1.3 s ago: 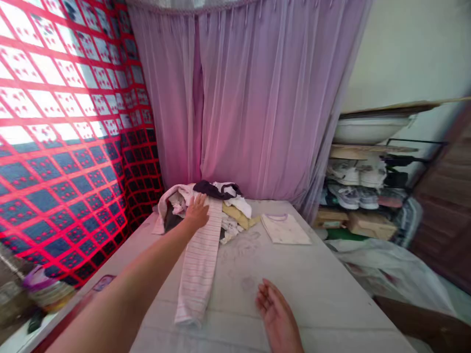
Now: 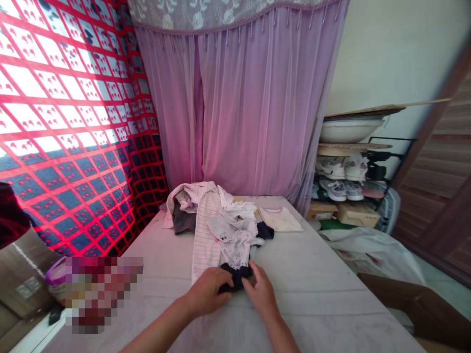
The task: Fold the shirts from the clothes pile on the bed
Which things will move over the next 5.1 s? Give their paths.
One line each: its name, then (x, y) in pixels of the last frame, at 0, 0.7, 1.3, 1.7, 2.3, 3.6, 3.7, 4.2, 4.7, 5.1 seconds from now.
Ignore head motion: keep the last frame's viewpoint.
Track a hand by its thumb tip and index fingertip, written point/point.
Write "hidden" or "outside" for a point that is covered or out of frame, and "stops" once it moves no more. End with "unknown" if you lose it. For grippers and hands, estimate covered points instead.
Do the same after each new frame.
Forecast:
white T-shirt with navy sleeves: (237, 241) (242, 264) (246, 265) (234, 270) (224, 279) (235, 254) (231, 252) (220, 209) (215, 272) (217, 274)
pale pink striped garment: (206, 222) (206, 209) (202, 199) stops
left hand: (228, 299)/(234, 289) (198, 253)/(196, 250) (223, 260)/(217, 249) (195, 262)/(195, 267) (178, 272)/(179, 271) (194, 274)/(193, 277) (188, 259)/(187, 265) (169, 195)/(167, 199) (188, 273)/(181, 290) (183, 266)/(181, 260)
right hand: (245, 278)/(246, 261) (271, 287)/(269, 286) (272, 276)/(267, 279) (293, 267)/(291, 269) (257, 248)/(257, 245) (242, 200)/(242, 198) (244, 206)/(245, 202) (267, 192)/(275, 189) (250, 277)/(252, 287) (260, 254)/(258, 253)

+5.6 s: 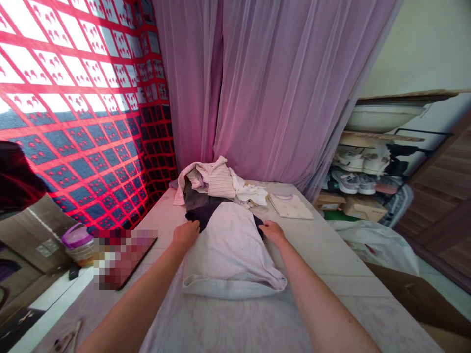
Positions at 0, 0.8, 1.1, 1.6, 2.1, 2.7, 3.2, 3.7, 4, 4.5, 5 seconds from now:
white T-shirt with navy sleeves: (230, 248) (226, 268) (226, 272) (229, 268) (229, 282) (233, 291) (233, 286) (233, 289) (238, 285) (242, 285) (237, 266)
left hand: (198, 228)/(198, 228) (181, 229)/(180, 233) (193, 223)/(197, 221) (208, 224)/(206, 227) (208, 255)/(211, 255) (217, 266)/(222, 256) (213, 272)/(213, 269) (213, 283)/(220, 277) (219, 314)/(231, 310) (237, 297)/(232, 278) (213, 224)/(218, 224)
right hand: (262, 224)/(261, 226) (284, 260)/(277, 262) (268, 240)/(269, 247) (255, 230)/(255, 227) (281, 297)/(262, 288) (287, 325)/(271, 320) (282, 266)/(274, 262) (277, 263)/(272, 258) (282, 267)/(275, 260) (279, 262)/(273, 255) (278, 227)/(271, 224)

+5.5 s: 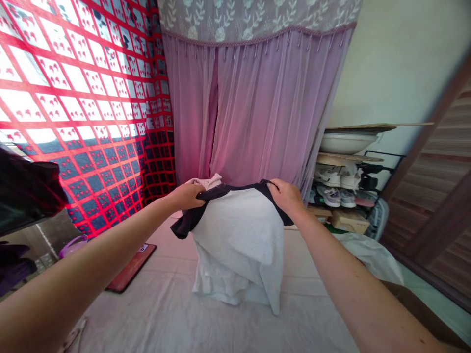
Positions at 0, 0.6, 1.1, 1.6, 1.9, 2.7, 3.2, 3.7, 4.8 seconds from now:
white T-shirt with navy sleeves: (237, 239) (240, 209) (252, 211) (238, 252) (235, 265) (234, 268) (231, 270) (233, 268) (228, 259)
left hand: (203, 203)/(206, 199) (194, 178)/(194, 177) (187, 172)/(186, 170) (203, 194)/(203, 192) (199, 239)/(203, 237) (186, 272)/(186, 277) (174, 268)/(174, 273) (181, 272)/(175, 268) (182, 258)/(181, 264)
right hand: (268, 183)/(264, 184) (285, 173)/(282, 176) (305, 172)/(303, 174) (272, 195)/(273, 195) (276, 236)/(273, 237) (281, 285)/(279, 275) (280, 295)/(271, 285) (271, 275)/(268, 275) (246, 196)/(244, 196)

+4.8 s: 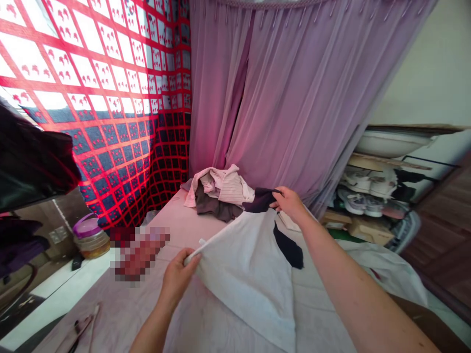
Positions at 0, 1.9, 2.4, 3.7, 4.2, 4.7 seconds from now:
white T-shirt with navy sleeves: (251, 261) (239, 256) (241, 257) (239, 264) stops
left hand: (200, 254)/(198, 258) (198, 272)/(193, 269) (195, 269)/(191, 268) (215, 257)/(211, 241) (206, 224)/(207, 217) (204, 215)/(206, 211)
right hand: (272, 193)/(270, 192) (286, 287)/(287, 269) (298, 296)/(294, 279) (274, 228)/(275, 231) (256, 213)/(258, 212) (264, 209)/(262, 208)

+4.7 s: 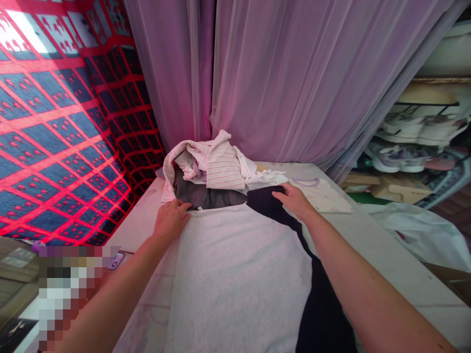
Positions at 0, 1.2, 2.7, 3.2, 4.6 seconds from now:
white T-shirt with navy sleeves: (247, 275) (246, 277) (248, 287) stops
left hand: (188, 214)/(191, 206) (195, 228)/(198, 233) (209, 252)/(209, 250) (209, 253)/(211, 250) (198, 249)/(196, 238)
right hand: (273, 193)/(270, 190) (216, 226)/(208, 227) (215, 244)/(209, 243) (215, 244)/(208, 241) (215, 243)/(213, 249)

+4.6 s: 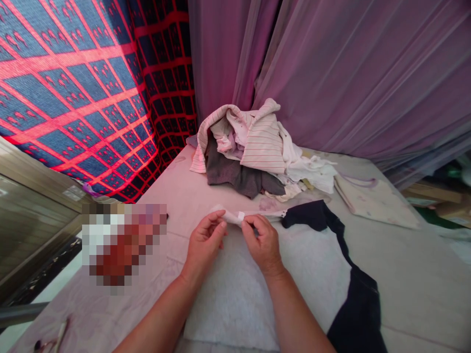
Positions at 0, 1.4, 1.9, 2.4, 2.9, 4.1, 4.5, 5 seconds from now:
white T-shirt with navy sleeves: (280, 277) (275, 275) (273, 277) (266, 278) (275, 271) (291, 266) (301, 287) (299, 280)
left hand: (229, 224)/(226, 213) (209, 218)/(206, 207) (213, 222)/(209, 221) (209, 211)/(202, 198) (215, 185)/(216, 179) (204, 262)/(195, 239) (194, 272)/(190, 247) (219, 309)/(222, 282)
right hand: (245, 223)/(242, 228) (254, 220)/(248, 209) (250, 221)/(241, 217) (284, 211)/(286, 193) (328, 199)/(321, 199) outside/(321, 320) outside/(352, 349) outside/(310, 340)

